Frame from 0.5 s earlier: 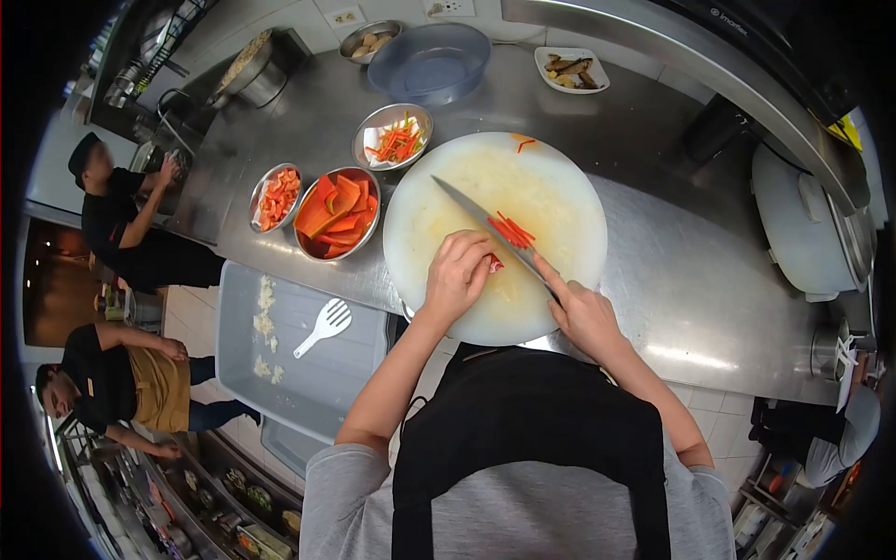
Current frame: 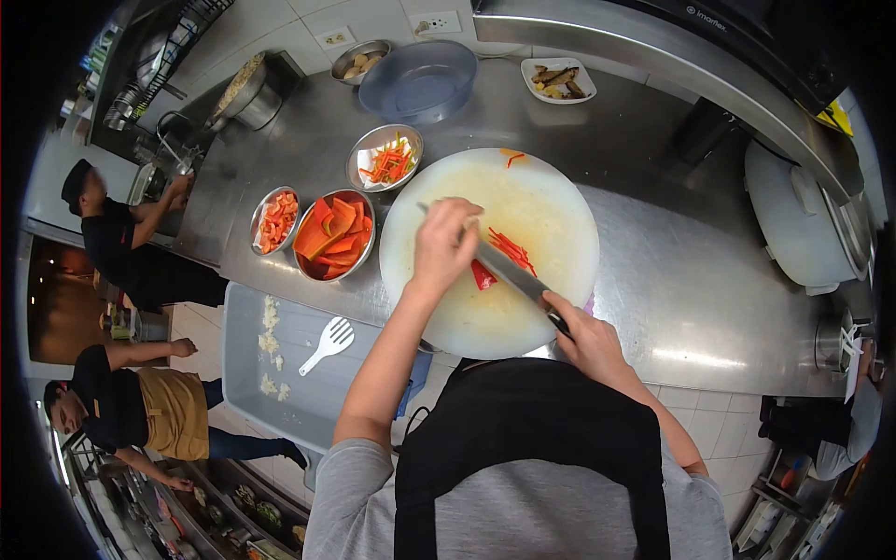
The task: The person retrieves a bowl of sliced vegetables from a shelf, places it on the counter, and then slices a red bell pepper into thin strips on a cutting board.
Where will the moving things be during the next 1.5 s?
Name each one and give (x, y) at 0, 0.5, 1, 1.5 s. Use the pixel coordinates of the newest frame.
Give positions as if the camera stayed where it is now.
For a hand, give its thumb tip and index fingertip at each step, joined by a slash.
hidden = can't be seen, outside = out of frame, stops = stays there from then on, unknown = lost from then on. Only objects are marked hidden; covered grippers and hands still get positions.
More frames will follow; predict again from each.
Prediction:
chef's knife with black handle: (504, 267) (552, 218) (539, 206) (539, 206)
bunch of thin red pepper strips: (511, 251) (522, 256) (424, 154) (382, 162)
left hand: (475, 233)/(483, 218) (513, 257)/(516, 251) (411, 168)/(411, 160) (496, 244)/(493, 238)
right hand: (560, 333)/(547, 295) (571, 287)/(574, 249) (567, 276)/(567, 242) (567, 278)/(568, 245)

